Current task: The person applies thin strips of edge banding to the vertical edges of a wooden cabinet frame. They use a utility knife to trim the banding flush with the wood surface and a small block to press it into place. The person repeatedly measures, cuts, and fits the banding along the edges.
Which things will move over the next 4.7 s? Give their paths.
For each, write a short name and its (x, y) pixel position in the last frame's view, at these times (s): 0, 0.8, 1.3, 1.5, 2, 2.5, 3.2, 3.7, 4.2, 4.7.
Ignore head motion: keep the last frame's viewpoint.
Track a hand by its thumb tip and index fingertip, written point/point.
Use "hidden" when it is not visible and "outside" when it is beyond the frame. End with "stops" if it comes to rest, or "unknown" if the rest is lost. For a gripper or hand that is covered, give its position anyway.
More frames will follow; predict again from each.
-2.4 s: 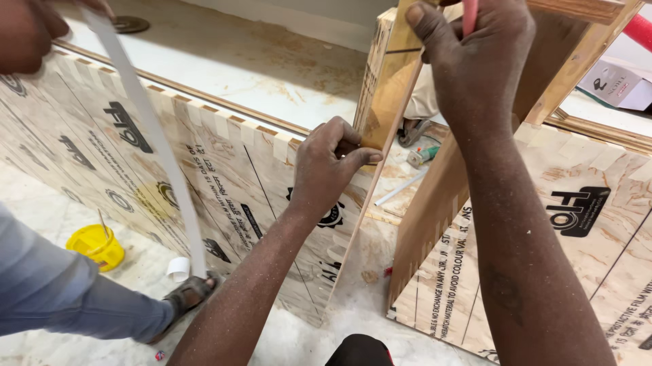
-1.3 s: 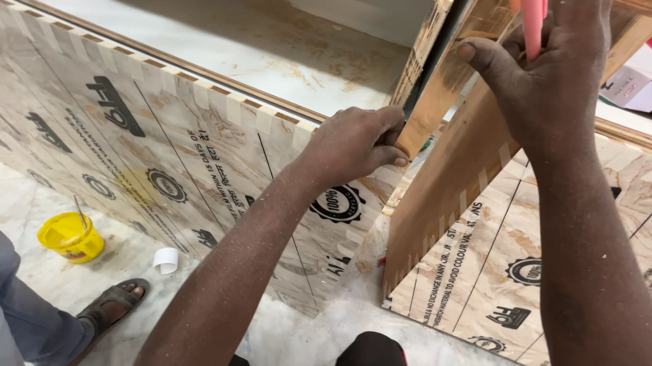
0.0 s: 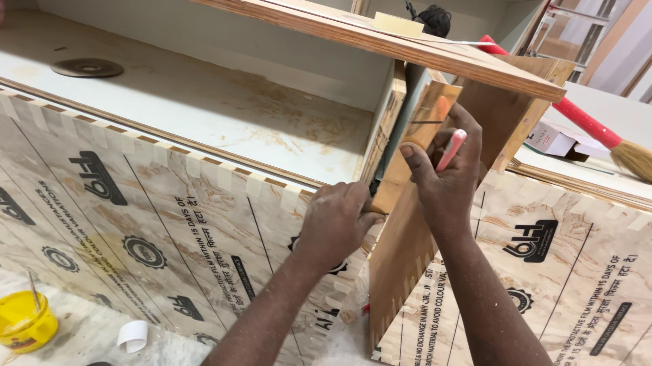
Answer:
short gold edge banding strip: (413, 145) (417, 153) (420, 142) (414, 142) (413, 141) (412, 130) (389, 197) (308, 44) hidden hidden
pink pen: (451, 149) (449, 156) (452, 152) (453, 153) (437, 154) (431, 156) (414, 205) (373, 111) outside outside
left hand: (382, 218)/(365, 205) (368, 212)/(362, 213) (374, 212)/(364, 212) (375, 213)/(363, 215) (373, 213)/(363, 215) (361, 212)/(355, 206) (369, 222)/(359, 207) (311, 6)/outside unknown
right hand: (404, 148)/(449, 112) (407, 148)/(461, 109) (409, 150)/(460, 116) (410, 150)/(443, 132) (399, 148)/(449, 115) (396, 149)/(425, 154) (389, 204)/(405, 199) (331, 112)/(358, 96) outside outside

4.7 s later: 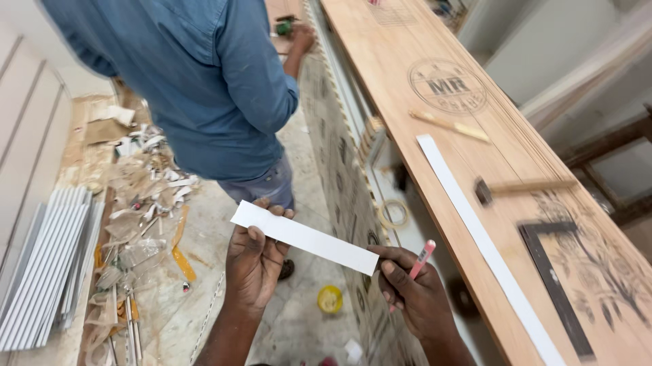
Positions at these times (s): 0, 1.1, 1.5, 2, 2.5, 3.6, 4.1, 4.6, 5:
short gold edge banding strip: (305, 238) (262, 32) outside outside hidden (281, 32) (275, 30) (268, 28) (269, 27)
pink pen: (419, 264) (293, 44) (276, 2) outside outside (301, 18) (268, 7) (296, 21) (317, 32)
green circular saw with white base: (284, 26) (284, 26) (284, 26) (284, 26) (284, 26) (288, 22) (253, 14) stops
long plywood plank: hidden hidden outside outside outside outside outside outside (297, 5)
left hand: (254, 229)/(264, 204) (262, 31)/(261, 13) outside outside outside (281, 24)/(281, 27) (242, 24)/(241, 21) (280, 31)/(277, 21) (280, 31)/(277, 21)
right hand: (386, 264)/(371, 253) (278, 41)/(275, 46) outside/(264, 3) outside outside (294, 16)/(295, 19) (268, 8)/(268, 10) (306, 26)/(313, 23) (292, 17)/(304, 13)

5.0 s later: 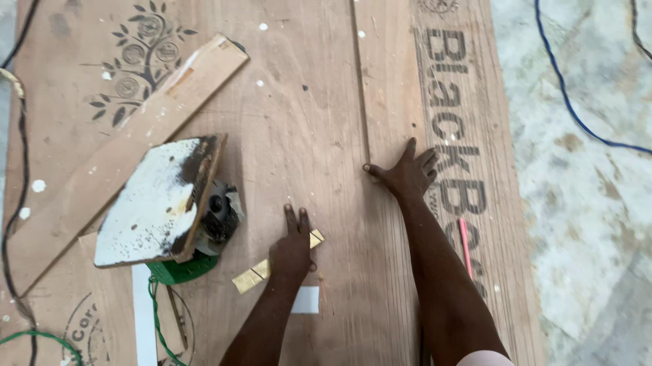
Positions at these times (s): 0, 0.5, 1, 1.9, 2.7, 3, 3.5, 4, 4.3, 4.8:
short gold edge banding strip: (265, 268) (262, 268) (253, 262) (378, 321) (327, 310) (328, 307) (337, 309) (330, 309) (324, 304) (305, 315)
long plywood plank: (387, 86) (380, 126) (358, 212) (332, 264) stops
hand plane with red knob: (431, 339) (431, 339) (431, 339) (431, 339) (432, 325) (396, 298) (398, 294) (395, 304) (395, 317) (394, 324)
left hand: (312, 268)/(301, 209) (310, 269)/(300, 210) (315, 273)/(305, 241) (382, 344)/(387, 321) (376, 328)/(381, 318) (377, 316)/(382, 311) (383, 364)/(385, 314) outside/(382, 312) (369, 357)/(367, 305) (353, 330)/(354, 314)
right hand: (366, 169)/(418, 139) (354, 186)/(403, 155) (330, 306)/(384, 277) (416, 326)/(403, 327) (421, 354)/(446, 328) (394, 323)/(416, 294) (388, 314)/(415, 284) (389, 319)/(407, 295) (387, 331)/(402, 316) (390, 336)/(405, 322)

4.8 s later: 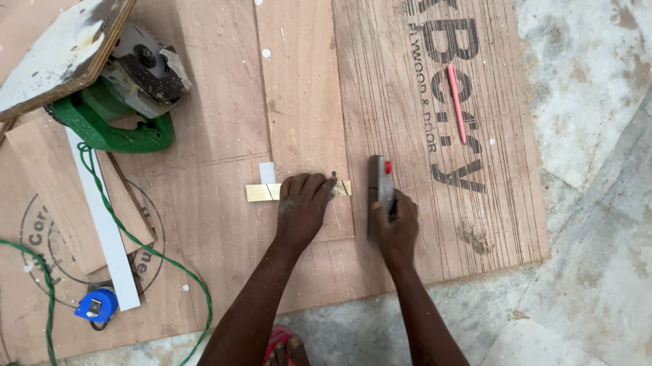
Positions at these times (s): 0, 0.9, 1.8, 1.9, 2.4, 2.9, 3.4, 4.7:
short gold edge banding strip: (281, 191) (304, 188) (284, 196) (288, 197) (270, 202) stops
long plywood plank: (304, 117) (304, 117) (304, 117) (304, 117) (304, 117) (304, 117) (304, 117) (283, 111)
hand plane with red knob: (381, 193) (405, 189) (402, 179) (402, 178) (414, 175) (440, 185) stops
short rectangular plywood piece: (69, 198) (69, 198) (69, 198) (69, 198) (69, 198) (80, 188) outside (374, 268)
left hand: (333, 196)/(333, 178) (266, 190)/(258, 173) (330, 205)/(332, 184) (330, 206)/(332, 184) (297, 231)/(296, 211) (117, 235)/(64, 252) outside (260, 224)/(268, 224)
right hand: (377, 203)/(393, 189) (356, 210)/(365, 194) (391, 194)/(414, 162) (391, 194)/(414, 162) (403, 190)/(427, 154) (330, 233)/(330, 218) (188, 307)/(185, 289) (393, 283)/(406, 269)

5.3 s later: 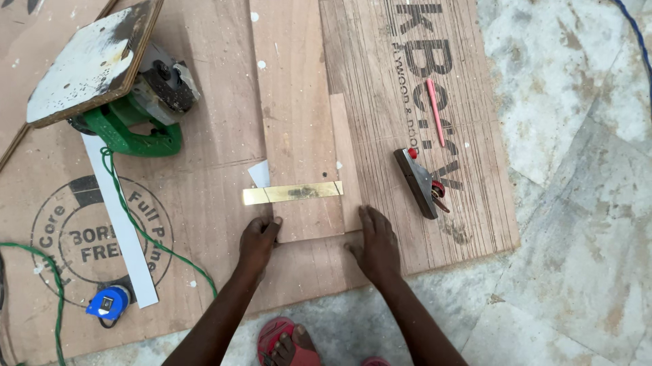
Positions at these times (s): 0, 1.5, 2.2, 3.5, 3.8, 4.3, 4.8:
short gold edge banding strip: (293, 192) (293, 192) (293, 192) (293, 192) (315, 189) (309, 166) (296, 175)
long plywood plank: (295, 120) (271, 126) (272, 126) (316, 121) stops
hand plane with red knob: (421, 183) (421, 183) hidden (422, 176) (420, 176) (371, 192) (367, 179)
short rectangular plywood piece: (347, 163) (393, 152) (413, 167) (368, 139) stops
left hand: (279, 219)/(279, 225) (251, 225)/(245, 226) (254, 223)/(249, 224) (308, 225)/(290, 222) (346, 211)/(349, 177) (346, 187)/(350, 173) (352, 182)/(350, 166)
right hand: (349, 241)/(364, 203) (390, 227)/(399, 192) (424, 210)/(428, 199) (403, 221)/(416, 199) (418, 202)/(439, 175) (368, 209)/(385, 192) (369, 181)/(371, 167)

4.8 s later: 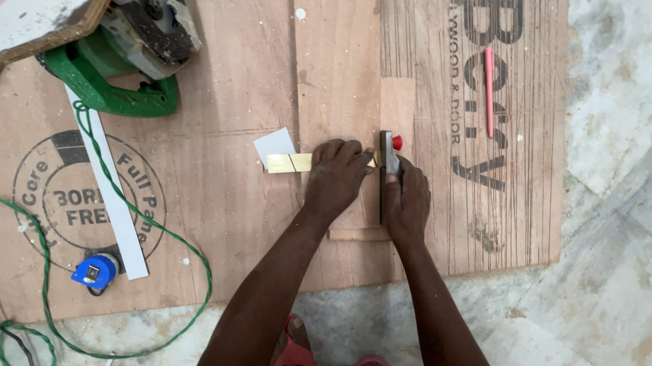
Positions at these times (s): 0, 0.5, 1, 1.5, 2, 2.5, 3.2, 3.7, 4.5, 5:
hand plane with red knob: (389, 169) (387, 171) (388, 178) (388, 178) (389, 161) (388, 180) (388, 168) (387, 190) (386, 190) (387, 173)
right hand: (393, 173)/(397, 156) (397, 167)/(396, 155) (398, 172)/(396, 161) (397, 169)/(395, 161) (397, 163)/(395, 156) (396, 176)/(393, 169) (398, 167)/(396, 160) (396, 183)/(393, 176) (395, 182)/(393, 177) (396, 171)/(395, 171)

